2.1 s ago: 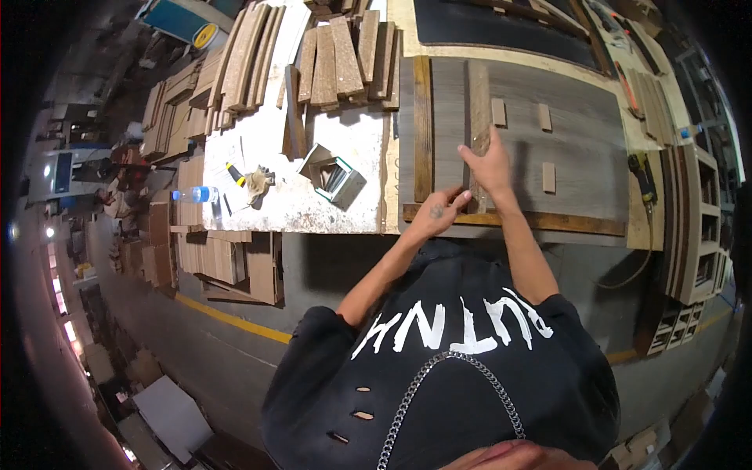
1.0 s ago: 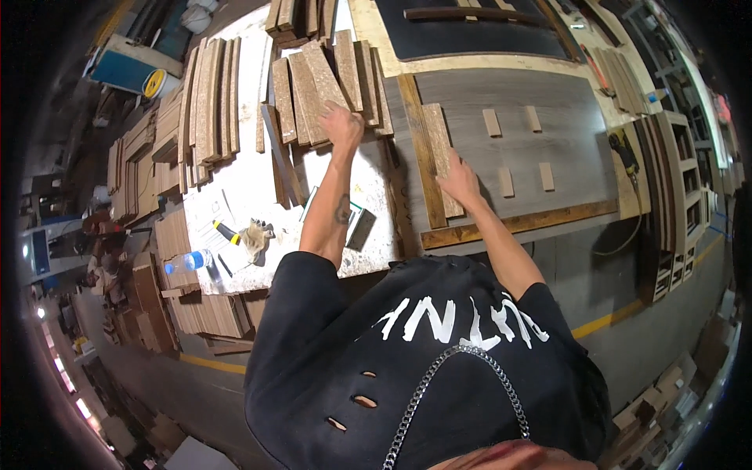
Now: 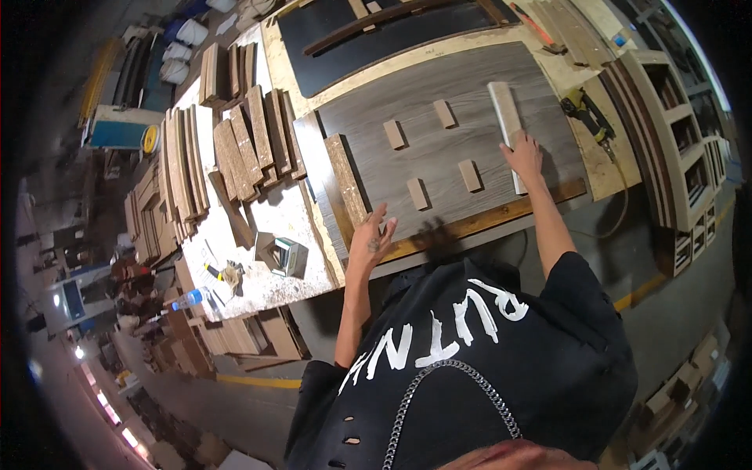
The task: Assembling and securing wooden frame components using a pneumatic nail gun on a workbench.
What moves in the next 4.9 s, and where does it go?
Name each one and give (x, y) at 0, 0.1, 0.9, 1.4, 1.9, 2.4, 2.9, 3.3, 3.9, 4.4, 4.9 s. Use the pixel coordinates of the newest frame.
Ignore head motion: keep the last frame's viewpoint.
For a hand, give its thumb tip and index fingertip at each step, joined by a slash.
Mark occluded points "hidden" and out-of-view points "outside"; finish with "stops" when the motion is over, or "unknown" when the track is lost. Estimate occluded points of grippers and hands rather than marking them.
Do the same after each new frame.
long thin particleboard strip: (216, 142) (216, 142) (216, 142) (216, 142) (216, 142) (216, 142) (216, 142) (202, 159) (192, 138) (428, 138) (457, 232)
long thin particleboard strip: hidden hidden hidden hidden (195, 159) (195, 159) (199, 153) (195, 164) (185, 168) (234, 195) (214, 295)
left hand: (395, 220)/(385, 206) (399, 225)/(388, 211) (352, 241)/(346, 232) (226, 204)/(228, 204) (230, 176)/(213, 188) (230, 176)/(214, 187) (236, 182)/(213, 182) (212, 183)/(216, 193) (304, 266)/(270, 245) (310, 269)/(310, 264) (324, 328)/(324, 323)
right hand: (504, 145)/(522, 128) (506, 148)/(521, 130) (515, 149)/(529, 127) (530, 217)/(553, 211) (529, 237)/(552, 232) (509, 224)/(532, 213) (485, 217)/(509, 205) (492, 226)/(514, 215) (241, 265)/(241, 200) (511, 189)/(511, 162) (492, 232)/(489, 212)

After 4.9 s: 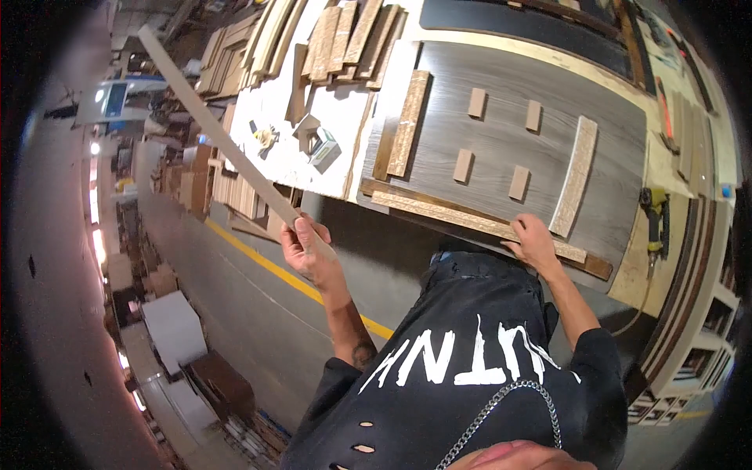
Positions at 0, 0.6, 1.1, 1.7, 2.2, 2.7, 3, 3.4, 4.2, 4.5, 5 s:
short white-edged particleboard strip: (576, 176) (576, 176) (576, 176) (576, 176) (576, 176) (576, 176) (575, 159) stops
long thin particleboard strip: (476, 222) (491, 209) stops
long thin particleboard strip: (223, 141) (207, 173) (220, 168) (521, 56) (537, 72) (532, 75) (521, 70) stops
short narrow particleboard strip: hidden hidden hidden hidden hidden hidden hidden hidden (690, 160) (651, 144) (499, 126)
short narrow particleboard strip: hidden hidden hidden hidden hidden hidden hidden hidden (687, 156) (651, 140) (379, 141)
left hand: (297, 221)/(302, 217) (293, 246)/(299, 240) (297, 238)/(304, 230) (472, 226)/(467, 214) (436, 220)/(428, 214) (405, 202)/(401, 195) (356, 156)/(355, 153) (408, 160)/(406, 160) (430, 189)/(421, 187) (493, 185)/(487, 174) (392, 140)/(395, 144)
right hand: (504, 244)/(514, 225) (514, 227)/(522, 211) (509, 224)/(511, 208) (546, 120)/(554, 107) (562, 91)/(560, 77) (551, 87)/(550, 79) (566, 132)/(577, 120) (659, 185)/(664, 190) (678, 178)/(677, 180) (641, 207)/(632, 182) (493, 176)/(509, 159)

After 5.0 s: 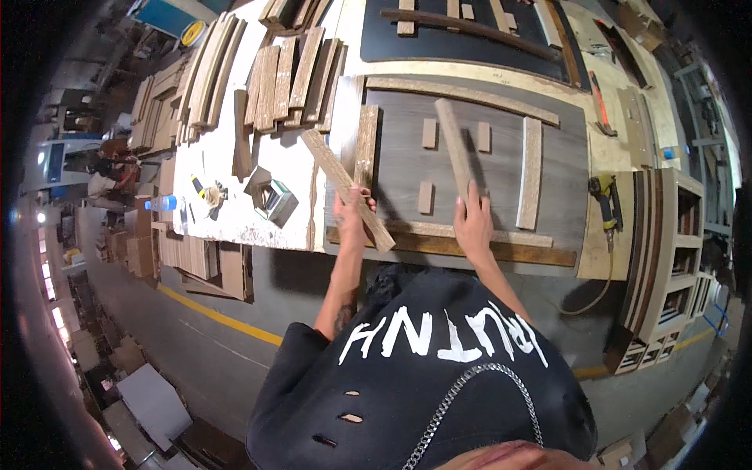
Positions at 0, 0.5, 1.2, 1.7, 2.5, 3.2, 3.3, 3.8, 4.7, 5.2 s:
short narrow particleboard strip: (456, 153) (455, 152) (448, 161) (443, 164) stops
short narrow particleboard strip: (348, 189) (309, 218) (325, 206) (505, 170) (498, 168) stops
left hand: (355, 184)/(358, 187) (309, 208)/(321, 208) (327, 195)/(346, 193) (409, 212)/(414, 206) (350, 220)/(355, 218) (345, 224)/(344, 219) (341, 224)/(339, 219) (350, 207)/(344, 201) (382, 157)/(370, 135) (379, 157)/(368, 135)
right hand: (458, 202)/(470, 183) (443, 175)/(461, 163) (440, 197)/(456, 187) (494, 184)/(517, 177) (491, 181)/(511, 181) (435, 172)/(457, 171) (435, 173)/(456, 172) (441, 171)/(463, 172) (521, 195)/(535, 177) (524, 196)/(542, 176)

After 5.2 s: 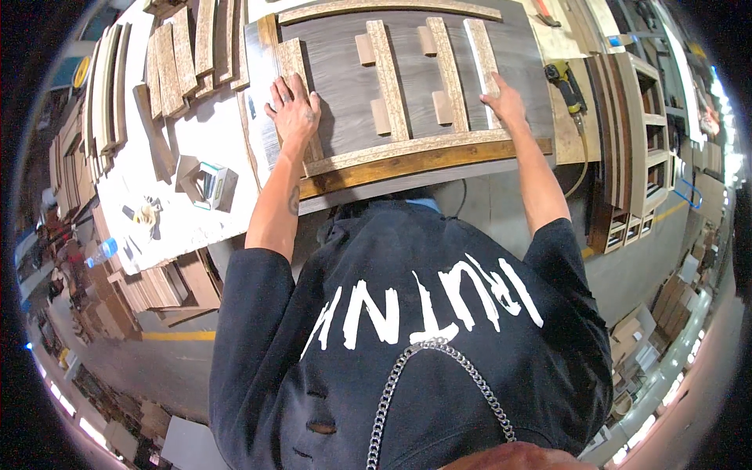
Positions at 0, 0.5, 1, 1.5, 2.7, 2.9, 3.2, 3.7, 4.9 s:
short white-edged particleboard strip: (485, 72) (501, 72) stops
long thin particleboard strip: (390, 4) (390, 4) (390, 4) (387, 3) (377, 18) (372, 21) (375, 24) (381, 24) (396, 20)
left hand: (313, 94)/(294, 74) (311, 95)/(291, 75) (319, 97)/(299, 78) (315, 105)/(299, 86) (317, 81)/(301, 78) (307, 59)/(285, 60) (302, 53)/(289, 51) (329, 40)/(290, 35) (311, 37)/(305, 26)
right hand: (481, 95)/(495, 73) (496, 97)/(511, 78) (456, 109)/(466, 89) (400, 8)/outside (371, 22)/(382, 15) (374, 19)/(386, 17) (380, 19)/(393, 19) (380, 21)/(390, 19) (392, 78)/(403, 51)

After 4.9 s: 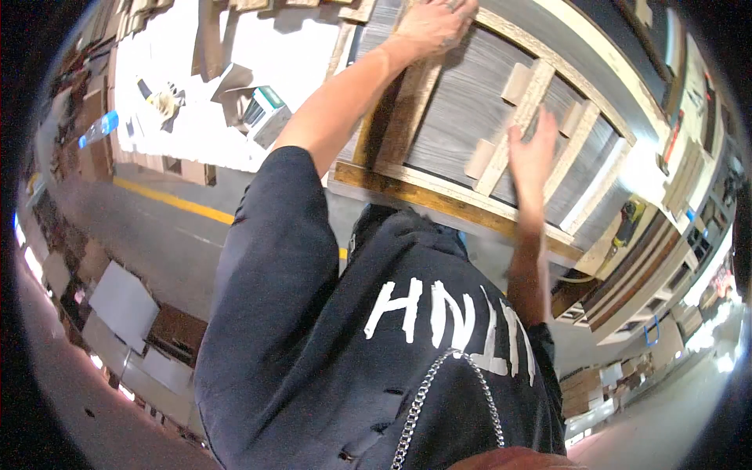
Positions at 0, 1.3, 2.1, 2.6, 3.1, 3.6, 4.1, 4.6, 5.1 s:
yellow-green pneumatic nail gun: (627, 221) (627, 221) (627, 221) (627, 221) (628, 216) (628, 237) (635, 314) (646, 336) (641, 365)
left hand: (467, 20)/(469, 2) (455, 16)/(462, 1) (442, 14)/outside (442, 12)/outside (408, 99)/(384, 76) (566, 198)/(569, 181) (601, 288)/(617, 254) (590, 323)/(589, 298) (566, 367)/(578, 354)
right hand: (512, 122)/(540, 104) (482, 153)/(501, 161) (533, 152)/(539, 153) (543, 158)/(551, 148) (612, 202)/(633, 203) (629, 219)/(628, 216) (633, 303)/(627, 287) (643, 315)/(633, 312) (639, 336)/(641, 335)

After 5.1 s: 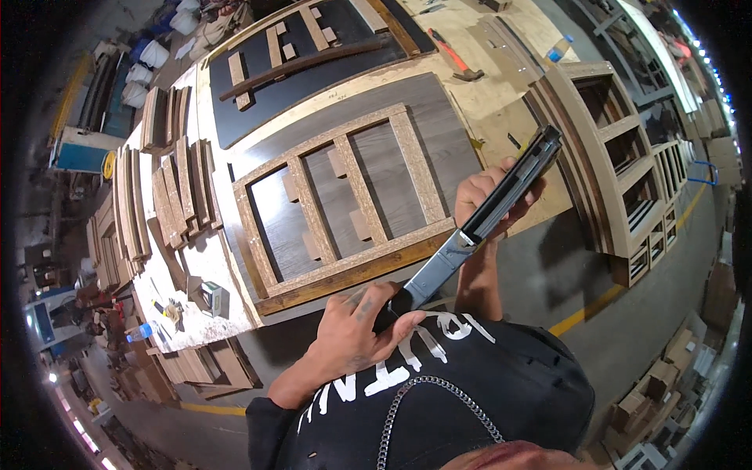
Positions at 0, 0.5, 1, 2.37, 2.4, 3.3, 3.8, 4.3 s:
yellow-green pneumatic nail gun: (505, 197) (411, 209) (282, 249) (286, 255) (287, 254) (255, 270) (258, 268) (248, 276)
left hand: (418, 320)/(393, 293) (378, 323)/(357, 305) (261, 341)/(259, 330) (214, 284)/(217, 284) (211, 284)/(214, 284) (214, 275)/(217, 277) (215, 294)/(217, 289) (205, 292)/(216, 291)
right hand: (542, 185)/(519, 182) (446, 193)/(422, 183) (334, 222)/(304, 222) (294, 248)/(277, 245) (294, 249)/(278, 245) (266, 250)/(253, 256) (271, 253)/(254, 257) (261, 262)/(244, 269)

